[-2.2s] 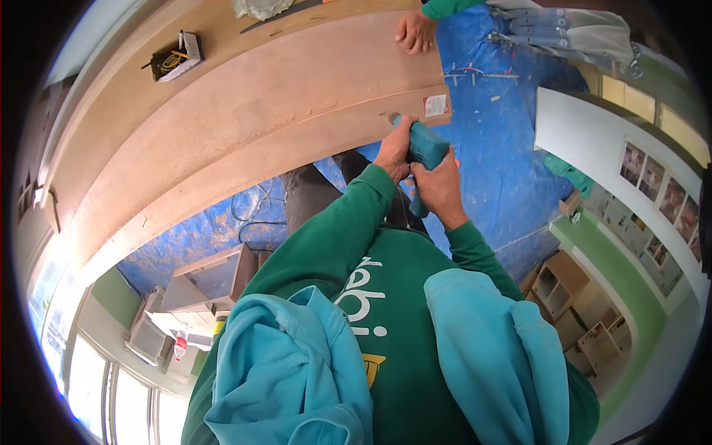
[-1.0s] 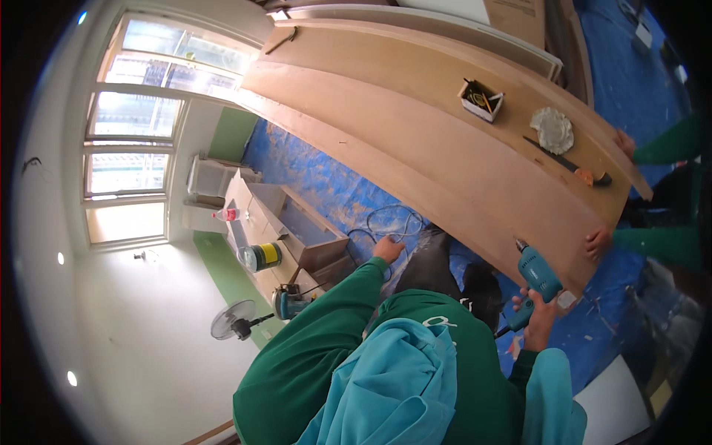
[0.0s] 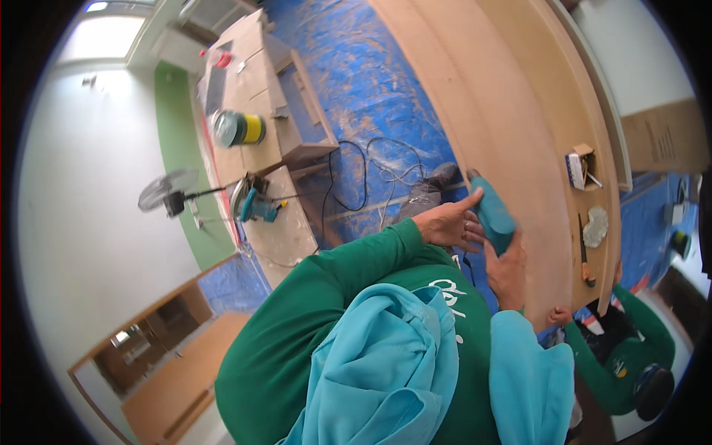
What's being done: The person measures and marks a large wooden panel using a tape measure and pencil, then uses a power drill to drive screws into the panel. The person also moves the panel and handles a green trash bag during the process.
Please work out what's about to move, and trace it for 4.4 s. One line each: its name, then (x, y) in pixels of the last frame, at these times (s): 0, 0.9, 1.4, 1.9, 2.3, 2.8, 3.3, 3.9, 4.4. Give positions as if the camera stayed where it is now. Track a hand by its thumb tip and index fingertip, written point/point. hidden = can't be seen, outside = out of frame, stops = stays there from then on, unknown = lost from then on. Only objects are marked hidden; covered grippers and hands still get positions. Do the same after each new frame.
teal power drill: (493, 215) (305, 228) (307, 243) (302, 239) (294, 239) stops
long narrow wooden board with label: (445, 95) (445, 95) (445, 95) (445, 95) (506, 82) (493, 78) (482, 72) (475, 63) (524, 84)
left hand: (481, 195)/(484, 225) (287, 225)/(297, 222) (288, 236)/(302, 240) (285, 238)/(292, 249) (331, 223)/(322, 232) (357, 154)/(343, 154) (406, 9)/outside outside/(437, 1) outside
right hand: (487, 245)/(506, 219) (474, 312)/(486, 303) (447, 327)/(462, 322) (461, 281)/(477, 278) (521, 201)/(546, 196) (538, 159)/(559, 151) (545, 182)/(557, 177) (544, 197)/(552, 190) (564, 172)/(567, 172)

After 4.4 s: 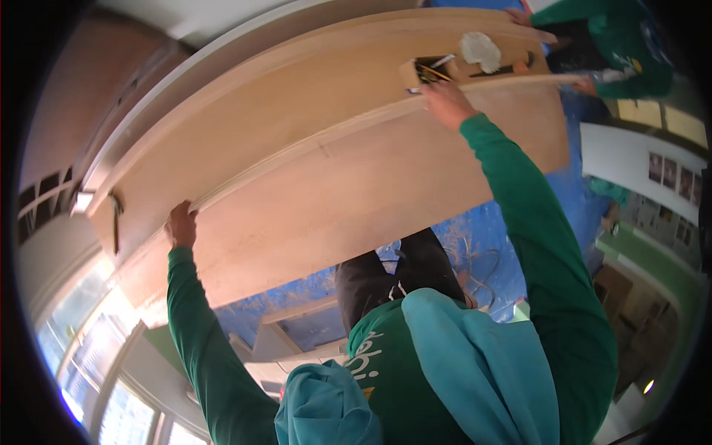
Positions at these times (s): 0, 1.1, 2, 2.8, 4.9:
long narrow wooden board with label: (317, 141) (275, 145) (356, 87) (356, 87) hidden
left hand: (192, 212)/(187, 204) (204, 183)/(207, 184) (293, 250)/(279, 235) (458, 174)/(450, 169) (675, 281)/(678, 278)
right hand: (427, 102)/(427, 96) (475, 263)/(483, 246) (457, 283)/(459, 282) (462, 288)/(455, 293) (647, 321)/(646, 321)

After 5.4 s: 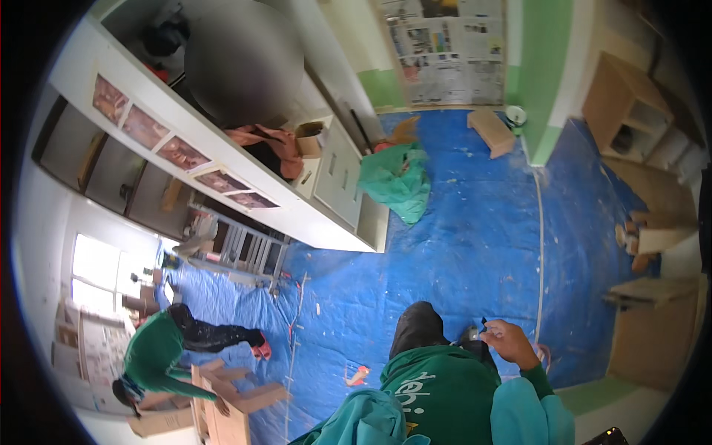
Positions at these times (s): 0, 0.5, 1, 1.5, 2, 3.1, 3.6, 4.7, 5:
left hand: (373, 386)/(370, 383) (386, 316)/(385, 316) (409, 207)/(402, 209) (396, 183)/(387, 173) (361, 170)/(361, 174) (358, 180)/(357, 180) (419, 204)/(412, 212) outside/(233, 444) outside/(198, 444)
right hand: (485, 337)/(488, 328) (466, 239)/(472, 229) (456, 189)/(464, 198) (419, 173)/(425, 179) (424, 171)/(427, 174) (434, 180)/(440, 183) (475, 194)/(476, 195) (375, 265)/(377, 260) (363, 267)/(364, 259)

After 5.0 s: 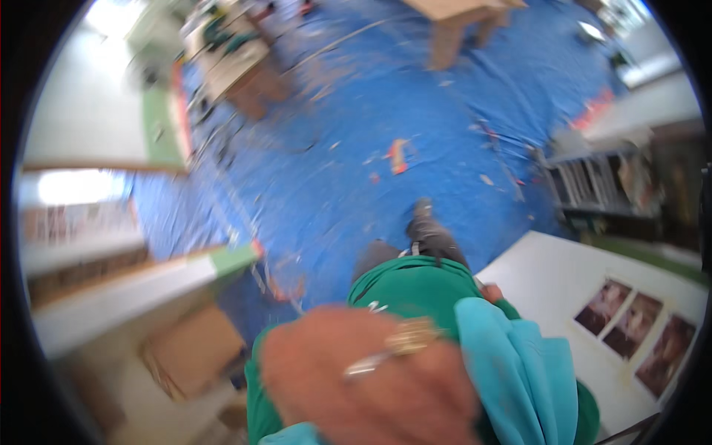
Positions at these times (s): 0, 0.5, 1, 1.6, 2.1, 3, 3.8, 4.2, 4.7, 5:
left hand: outside (323, 153)/(320, 140) (364, 34)/(375, 36) outside/(637, 131) (564, 263)/(595, 246) (224, 97)/(277, 83) (109, 61)/(118, 32) (191, 64)/(194, 67) unknown
right hand: (475, 291)/(479, 296) (462, 145)/(466, 146) (439, 191)/(438, 197) (351, 301)/(346, 311) (423, 292)/(424, 296) (490, 149)/(459, 100) outside outside unknown

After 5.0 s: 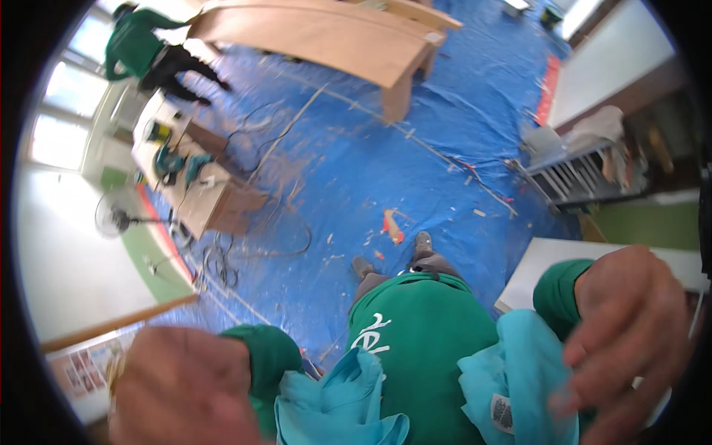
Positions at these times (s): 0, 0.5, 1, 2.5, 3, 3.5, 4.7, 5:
yellow pencil: hidden hidden hidden hidden hidden outside outside (337, 29)
black and yellow tape measure: hidden hidden hidden hidden hidden outside (334, 3) (328, 6)
left hand: outside (366, 307)/(363, 317) (305, 282)/(314, 289) (276, 175)/(280, 184) (230, 113)/(233, 120) (265, 72)/(264, 78) (335, 3)/(328, 5) (329, 7)/(320, 7)
right hand: (565, 378)/(598, 359) (457, 268)/(463, 271) (423, 184)/(430, 191) (409, 139)/(414, 138) (376, 124)/(383, 131) (373, 93)/(373, 102) (335, 1)/(338, 5) (330, 29)/(326, 35)

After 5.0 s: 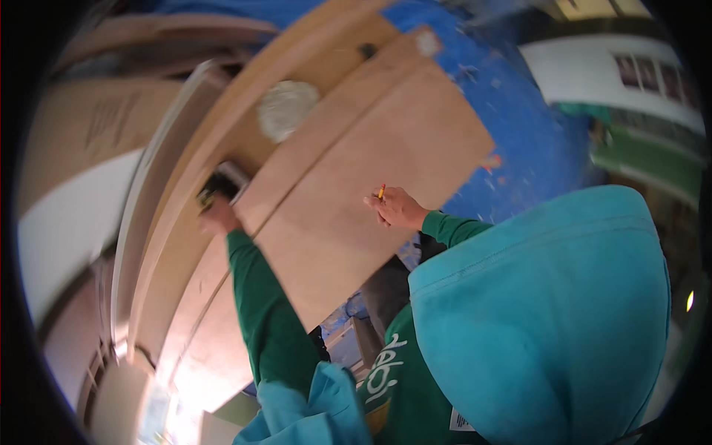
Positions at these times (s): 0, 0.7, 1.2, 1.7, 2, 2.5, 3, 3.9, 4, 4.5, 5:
yellow pencil: (382, 194) (480, 217) (522, 215) (505, 221) (512, 190) (488, 164) (511, 173) (497, 149) stops
black and yellow tape measure: (209, 198) (458, 218) (500, 204) (491, 213) (470, 143) (449, 89) (439, 86) (454, 86) stops
left hand: (215, 196)/(208, 212) (460, 225)/(449, 213) (497, 198)/(488, 193) (488, 224)/(487, 208) (471, 158)/(471, 148) (452, 100)/(443, 94) stops
right hand: (368, 204)/(377, 212) (470, 208)/(458, 218) (517, 200)/(506, 203) (497, 212)/(492, 215) (502, 175)/(495, 180) (483, 149)/(477, 156) (502, 151)/(496, 152) (487, 142)/(488, 142) stops

